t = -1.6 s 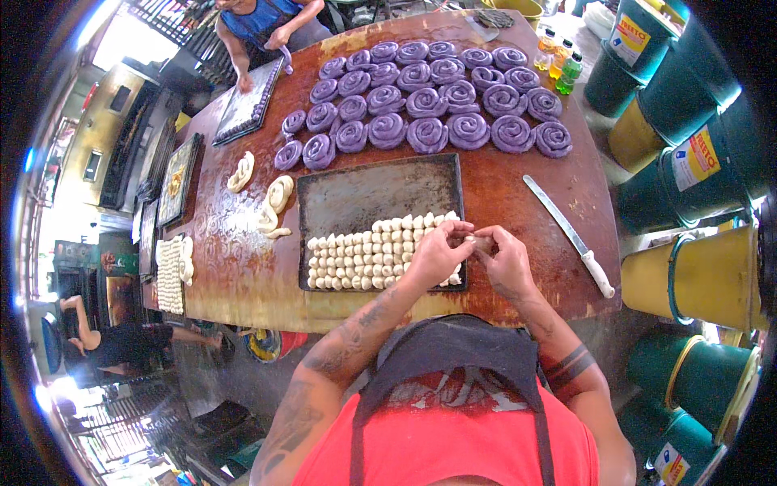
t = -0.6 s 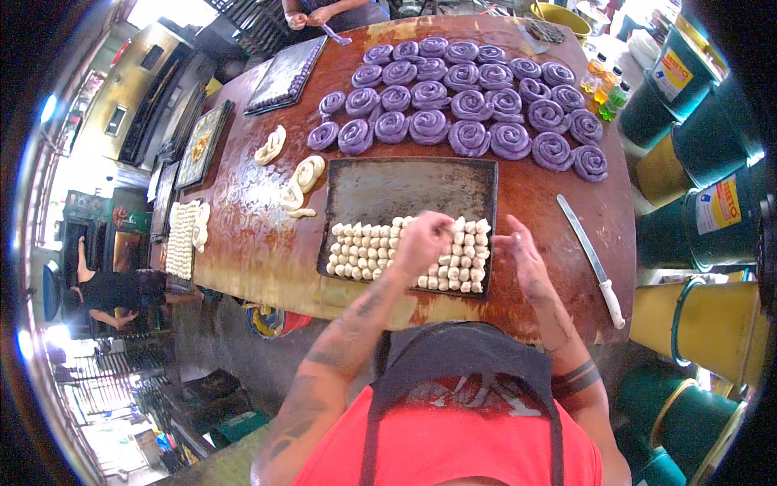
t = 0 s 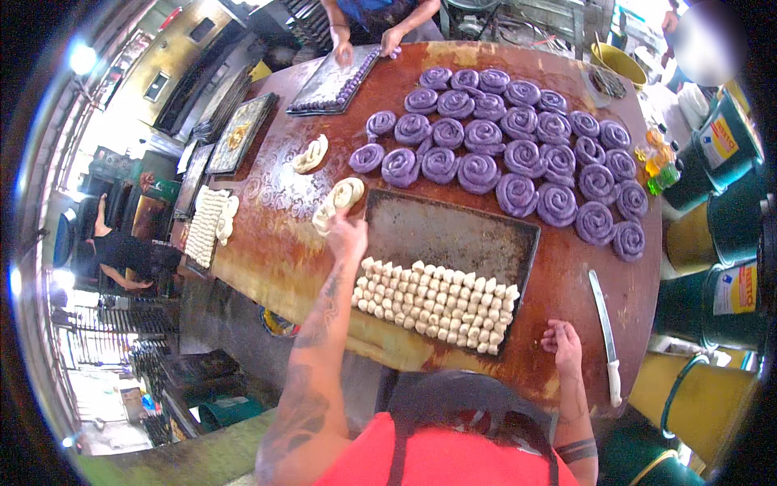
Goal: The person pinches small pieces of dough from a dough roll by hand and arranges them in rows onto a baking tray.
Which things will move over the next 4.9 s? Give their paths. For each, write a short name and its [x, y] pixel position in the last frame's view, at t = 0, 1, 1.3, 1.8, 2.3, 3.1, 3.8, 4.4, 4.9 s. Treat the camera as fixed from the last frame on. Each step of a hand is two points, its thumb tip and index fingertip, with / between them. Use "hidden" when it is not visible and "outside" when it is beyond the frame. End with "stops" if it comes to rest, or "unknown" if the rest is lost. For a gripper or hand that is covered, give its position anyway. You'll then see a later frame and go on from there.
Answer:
white dough rope: [324, 217] [559, 301] [589, 358] [588, 387] [587, 394] [588, 382] [589, 374] [598, 381] [603, 392]
small white dough piece: hidden hidden hidden hidden hidden [544, 336] [439, 273] hidden hidden
left hand: [358, 217]/[348, 209] [518, 312]/[533, 279] [567, 295]/[569, 275] [529, 343]/[535, 330] [485, 334]/[486, 319] [540, 347]/[543, 335] [441, 269]/[441, 265] [394, 246]/[389, 234] [465, 278]/[464, 261]
right hand: [559, 323]/[551, 324] [553, 287]/[550, 272] [597, 316]/[587, 306] [627, 346]/[622, 343] [528, 340]/[531, 330] [532, 335]/[533, 332] [507, 350]/[513, 333] [547, 325]/[540, 332] [534, 335]/[538, 341]

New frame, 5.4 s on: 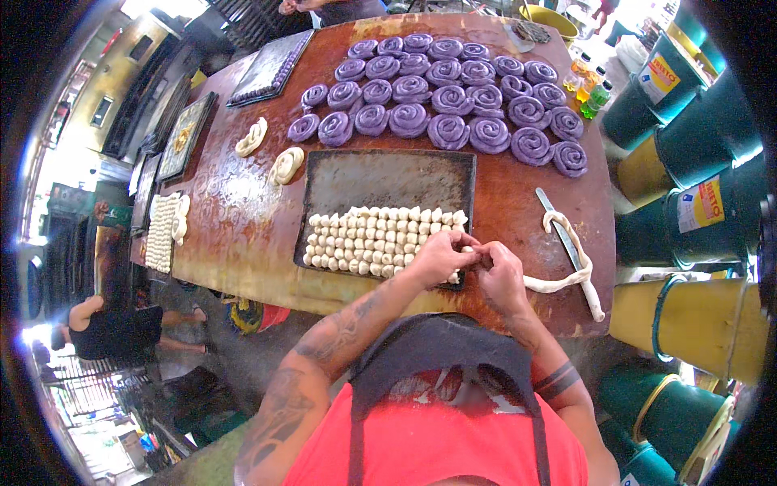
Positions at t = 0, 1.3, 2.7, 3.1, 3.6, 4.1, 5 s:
white dough rope: [568, 281] [561, 265] [554, 252] [560, 248] [551, 248] [544, 248] [533, 250]
left hand: [475, 256]/[475, 247] [478, 252]/[477, 243] [439, 247]/[439, 242] [334, 216]/[331, 207] [489, 248]/[488, 236] [401, 233]/[400, 224] [484, 255]/[482, 245]
right hand: [477, 259]/[481, 252] [477, 253]/[481, 248] [474, 270]/[480, 266] [504, 244]/[503, 247] [476, 245]/[480, 244] [476, 270]/[479, 260] [476, 251]/[476, 248]

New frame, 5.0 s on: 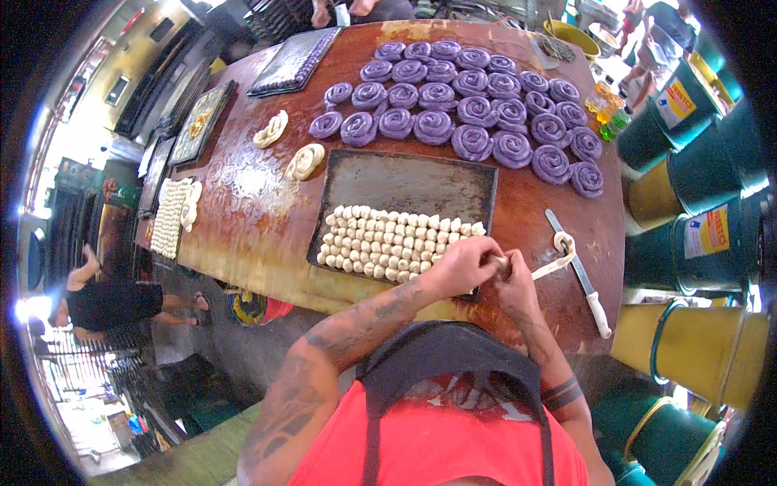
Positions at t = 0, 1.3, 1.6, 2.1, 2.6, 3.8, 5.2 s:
left hand: [502, 268]/[501, 258] [499, 264]/[500, 254] [468, 245]/[468, 239] [493, 233]/[492, 223] [486, 265]/[484, 260] [490, 262]/[487, 258] [430, 205]/[431, 198]
right hand: [495, 264]/[495, 260] [496, 271]/[502, 260] [497, 281]/[503, 271] [512, 264]/[515, 274] [493, 277]/[498, 271] [495, 272]/[498, 266] [496, 280]/[498, 270]

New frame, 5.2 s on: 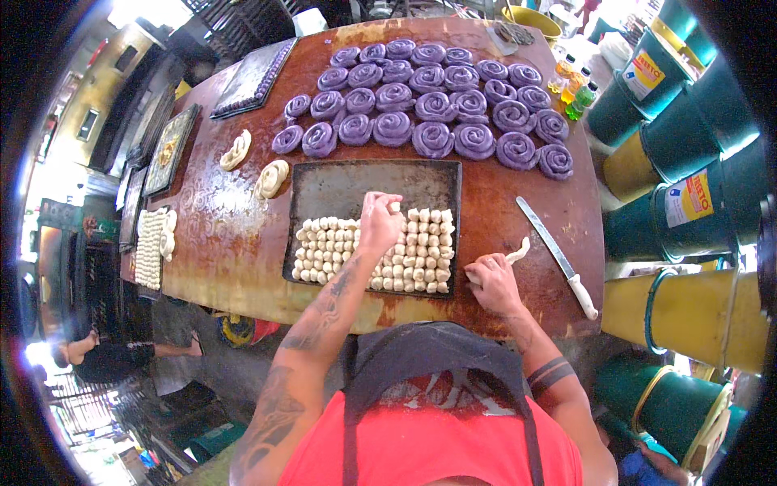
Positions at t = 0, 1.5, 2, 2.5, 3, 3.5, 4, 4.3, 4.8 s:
white dough rope: [514, 256] [497, 251] [479, 253] [476, 266] [477, 251] [486, 255] [485, 253] [463, 248] hidden
left hand: [397, 208]/[398, 201] [434, 226]/[433, 213] [475, 253]/[472, 249] [386, 213]/[383, 205] [479, 254]/[479, 244] [415, 232]/[415, 226] [434, 233]/[433, 218] [459, 248]/[455, 240] [359, 210]/[355, 202]
right hand: [472, 276]/[473, 265] [487, 252]/[488, 252] [476, 263]/[479, 253] [477, 270]/[478, 265] [469, 255]/[471, 253] [484, 254]/[486, 253] [473, 257]/[478, 256] [462, 252]/[469, 243] [485, 260]/[490, 257]

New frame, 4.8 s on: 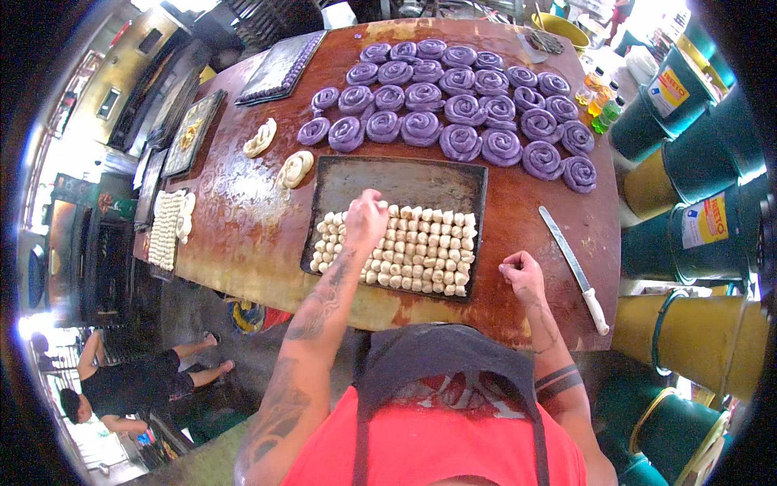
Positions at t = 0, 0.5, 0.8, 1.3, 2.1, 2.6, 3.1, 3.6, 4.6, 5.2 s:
white dough rope: [294, 169] [294, 169] [294, 169] [287, 172] [420, 142] [511, 245] [540, 265] [562, 286] [599, 301] [561, 285]
left hand: [379, 207]/[376, 198] [318, 226]/[317, 223] [320, 223]/[324, 219] [276, 182]/[267, 187] [407, 162]/[410, 136] [502, 239]/[503, 230] [443, 250]/[444, 248] [499, 277]/[503, 250] [460, 273]/[461, 264] [503, 268]/[503, 257]
right hand: [502, 265]/[506, 262] [506, 262]/[510, 261] [512, 259]/[514, 260] [540, 258]/[541, 279] [500, 205]/[498, 206] [596, 250]/[587, 240] [551, 267]/[561, 257] [501, 277]/[501, 257] [660, 272]/[650, 264] [495, 267]/[497, 263]

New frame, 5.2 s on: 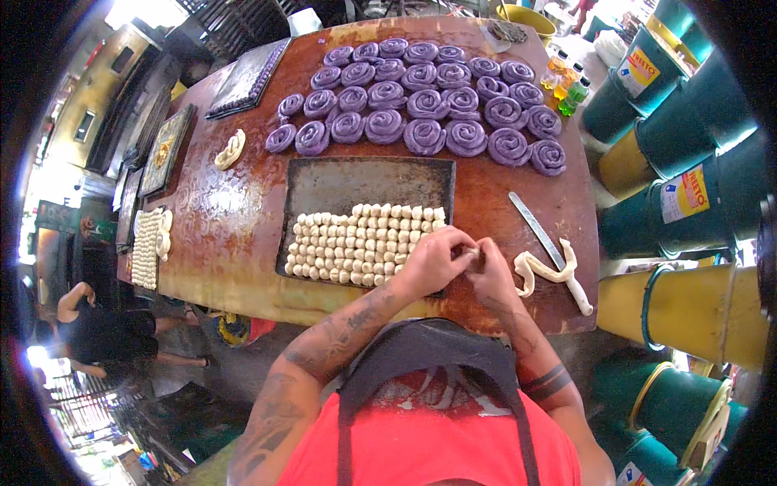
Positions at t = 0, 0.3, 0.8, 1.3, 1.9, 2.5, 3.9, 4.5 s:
small white dough piece: hidden hidden hidden [479, 250] [341, 203] hidden hidden hidden
small white dough piece: hidden hidden hidden hidden hidden hidden [469, 250] [315, 202]
left hand: [475, 257]/[475, 245] [449, 253]/[448, 249] [344, 210]/[343, 202] [478, 252]/[483, 242] [345, 205]/[342, 196] [466, 244]/[467, 233] [471, 254]/[473, 241] [324, 209]/[324, 199]
right hand: [468, 257]/[470, 253] [462, 261]/[467, 256] [491, 234]/[486, 237] [463, 251]/[464, 250] [462, 266]/[468, 251] [465, 250]/[467, 247] [461, 253]/[461, 248] [467, 270]/[470, 252]

